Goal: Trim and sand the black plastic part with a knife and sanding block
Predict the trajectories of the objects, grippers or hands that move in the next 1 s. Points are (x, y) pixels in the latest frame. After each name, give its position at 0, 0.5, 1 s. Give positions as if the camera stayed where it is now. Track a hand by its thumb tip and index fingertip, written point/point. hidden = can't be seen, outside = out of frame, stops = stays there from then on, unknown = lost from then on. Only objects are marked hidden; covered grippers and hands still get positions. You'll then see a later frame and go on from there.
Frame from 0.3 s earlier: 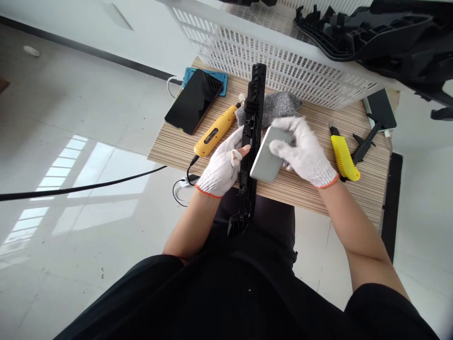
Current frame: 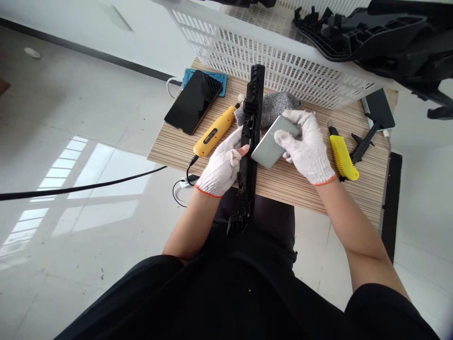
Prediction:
gray sanding block: (275, 142) (266, 154) (278, 136)
right hand: (270, 132)/(277, 117) (260, 148)/(262, 130) (272, 130)/(278, 111)

